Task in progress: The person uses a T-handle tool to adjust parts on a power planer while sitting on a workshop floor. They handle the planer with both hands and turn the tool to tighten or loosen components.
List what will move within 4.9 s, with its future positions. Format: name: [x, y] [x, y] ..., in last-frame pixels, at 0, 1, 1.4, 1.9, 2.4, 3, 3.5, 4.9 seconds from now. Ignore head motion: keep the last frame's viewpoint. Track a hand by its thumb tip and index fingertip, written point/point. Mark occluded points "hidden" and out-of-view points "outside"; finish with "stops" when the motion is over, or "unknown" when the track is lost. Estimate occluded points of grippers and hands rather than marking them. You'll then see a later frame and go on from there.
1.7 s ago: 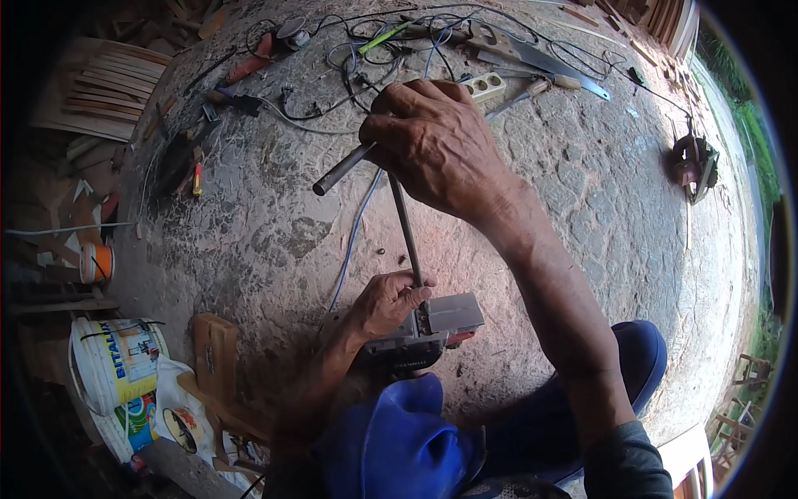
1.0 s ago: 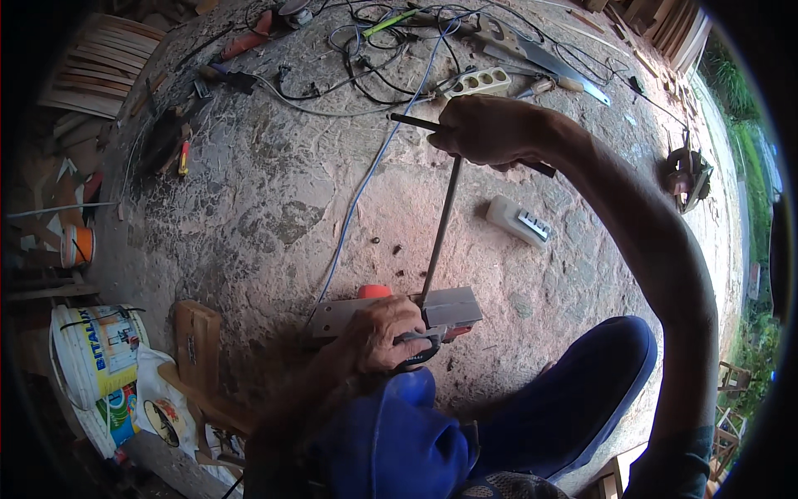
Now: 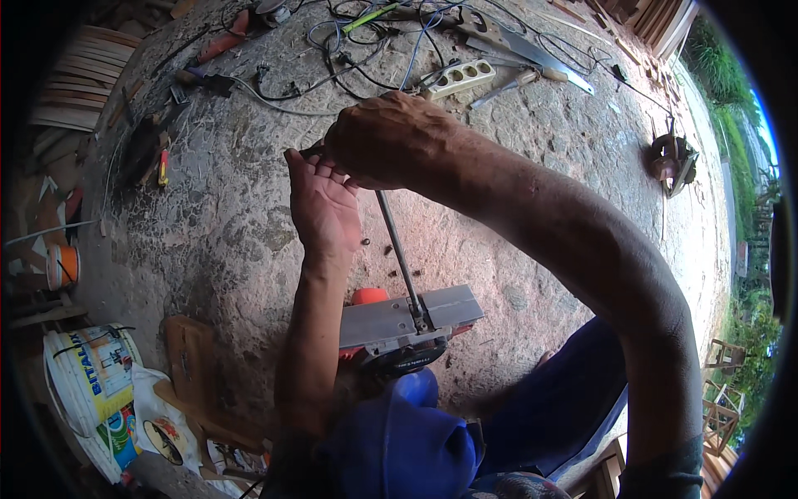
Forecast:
T-handle socket wrench: [383, 206] [423, 203] [406, 202] [393, 199] [398, 179] [393, 188] [401, 187] [409, 200]
left hand: [302, 153]/[335, 145] [347, 121]/[355, 114] [313, 146]/[301, 113] [413, 268]/[416, 264] [417, 276]/[417, 264] [422, 282]/[409, 273] [424, 286]/[411, 282] [412, 310]/[411, 295]
right hand: [365, 155]/[366, 153] [402, 137]/[417, 137] [364, 163]/[387, 142] [393, 152]/[371, 140] [367, 205]/[376, 180] [371, 200]/[374, 178] [374, 193]/[375, 172] [418, 151]/[383, 142]

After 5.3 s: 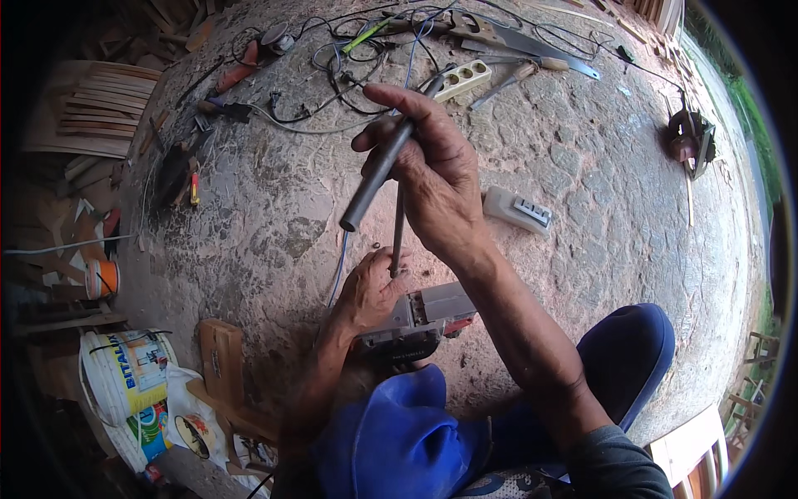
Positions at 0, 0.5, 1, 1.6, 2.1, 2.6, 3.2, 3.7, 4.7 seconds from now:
T-handle socket wrench: [401, 193] [407, 190] [438, 192] [401, 195] [382, 196] [363, 219] [373, 195] stops
left hand: [405, 274]/[404, 257] [421, 290]/[424, 283] [431, 297]/[438, 288] [331, 159]/[373, 155] [325, 149]/[348, 142] [360, 231]/[379, 217] [421, 274]/[422, 254] [423, 283]/[415, 289] [424, 305]/[411, 296]
right hand: [382, 133]/[370, 88] [369, 145]/[393, 129] [416, 146]/[446, 151] [390, 152]/[418, 152] [387, 152]/[389, 143] [322, 169]/[326, 157] [341, 216]/[357, 179] [341, 214]/[358, 182] [338, 197]/[347, 174]

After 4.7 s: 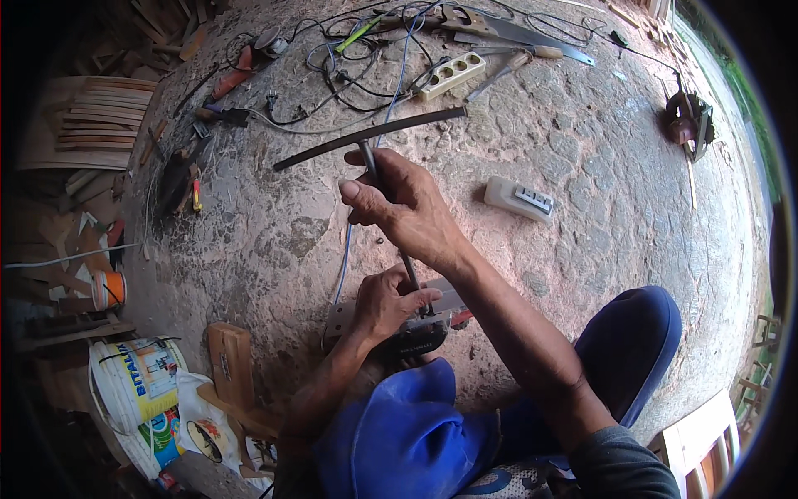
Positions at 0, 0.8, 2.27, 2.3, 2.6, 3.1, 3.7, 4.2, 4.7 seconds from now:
T-handle socket wrench: [379, 187] [449, 171] [449, 224] [450, 226] stops
red and grey power planer: [404, 321] [404, 321] [404, 321] [404, 321] [404, 321] [404, 321] [404, 321] [401, 311] [394, 290]
slotted metal planer blade plate: [534, 198] [534, 198] [534, 198] [534, 198] [534, 198] [521, 193] [536, 199] [540, 171] [493, 350]
slotted metal planer blade plate: hidden [417, 304] [220, 351] [220, 349] [216, 371] hidden hidden [222, 376] [222, 376]
left hand: [432, 297]/[418, 289] [403, 280]/[410, 278] [221, 342]/[217, 333] [218, 348]/[214, 339] [202, 373]/[198, 366] [190, 338]/[181, 333] [324, 305]/[322, 262] [417, 330]/[420, 338] [406, 295]/[398, 284]
right hand: [341, 190]/[349, 168] [432, 96]/[410, 94] [440, 192]/[448, 203] [441, 190]/[451, 196] [483, 172]/[482, 169] [516, 207]/[516, 184] [522, 199]/[517, 181] [525, 144]/[505, 143] [453, 266]/[436, 257]

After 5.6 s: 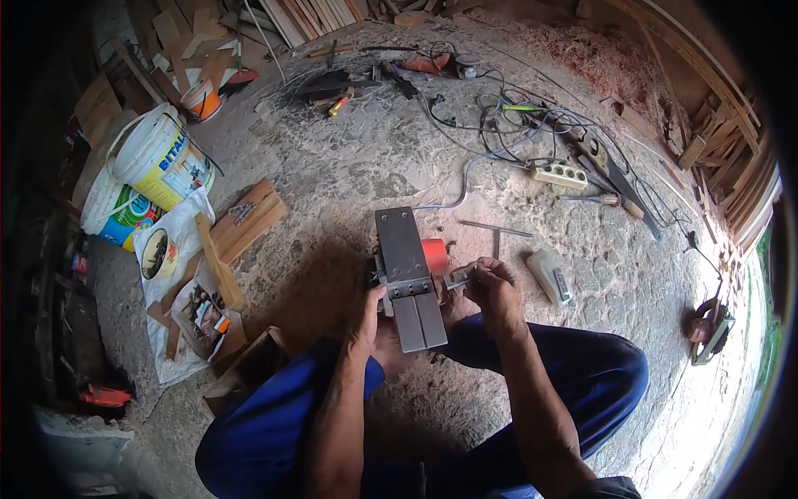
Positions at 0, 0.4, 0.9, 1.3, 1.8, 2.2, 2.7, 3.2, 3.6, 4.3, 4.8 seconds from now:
slotted metal planer blade plate: [456, 279] [455, 287] [446, 291] [423, 298] [418, 299] [415, 299] [408, 290] [408, 291] [410, 290] hidden hidden
small dark bolt: hidden hidden hidden hidden hidden hidden hidden hidden [436, 262] [426, 281] [425, 280]
left hand: [384, 286]/[403, 285] [374, 291]/[380, 280] [378, 300]/[372, 276] [378, 300]/[372, 277] [394, 301]/[373, 278] [394, 304]/[371, 275] [382, 298]/[362, 269] [386, 299]/[365, 270] [391, 295]/[369, 270] [381, 287]/[374, 270] [380, 288]/[373, 270]
right hand: [482, 266]/[482, 264] [477, 275]/[476, 271] [467, 280]/[467, 277] [450, 287]/[452, 288] [436, 291]/[439, 296] [437, 296]/[433, 296] [470, 233]/[466, 231] [450, 257]/[458, 257] [442, 268]/[436, 264] [435, 282]/[426, 280] [433, 281]/[429, 279]

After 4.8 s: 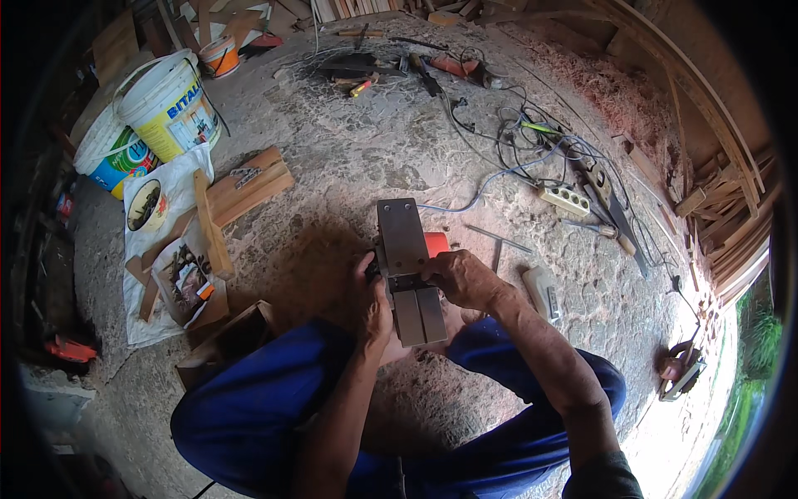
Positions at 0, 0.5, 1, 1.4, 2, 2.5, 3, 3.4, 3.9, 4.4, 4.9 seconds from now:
slotted metal planer blade plate: hidden hidden [398, 286] [401, 288] [413, 284] hidden hidden hidden hidden [395, 284] [417, 281]
small dark bolt: hidden hidden hidden hidden [404, 263] [401, 278] [396, 283] hidden hidden hidden hidden
right hand: [434, 279]/[429, 276] [433, 283]/[429, 272] [451, 213]/[457, 223] [438, 236]/[442, 228] [419, 268]/[409, 261] [415, 281]/[408, 274] [405, 287]/[400, 284] [411, 288]/[404, 283] [398, 260]/[403, 258] [449, 250]/[451, 247] [466, 240]/[468, 237]

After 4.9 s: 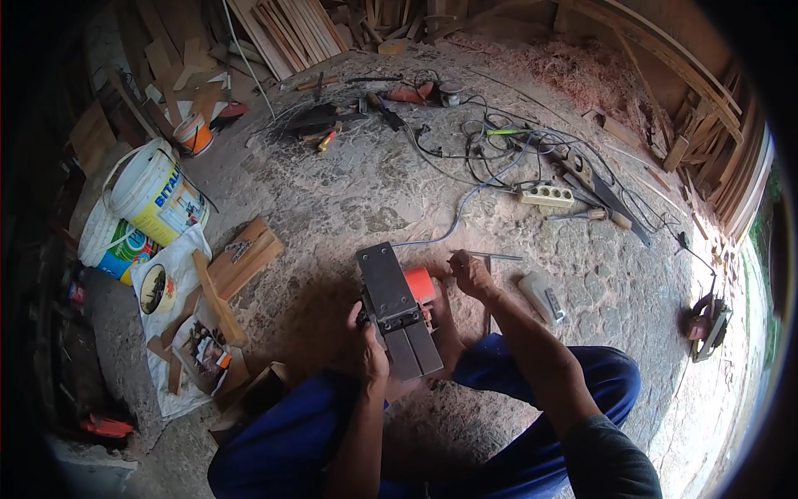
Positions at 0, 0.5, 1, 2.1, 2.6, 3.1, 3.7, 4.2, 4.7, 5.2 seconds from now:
T-handle socket wrench: [487, 271] [487, 271] [487, 271] [487, 271] [487, 271] [481, 286] [514, 212] [424, 243] [407, 250] [393, 261]
right hand: [445, 267]/[446, 264] [406, 312]/[401, 308] [405, 324]/[399, 318] [408, 323]/[394, 313] [399, 302]/[402, 293] [474, 294]/[484, 292] [478, 229]/[472, 229] [401, 275]/[399, 275] [393, 288]/[393, 282] [365, 281]/[367, 274]

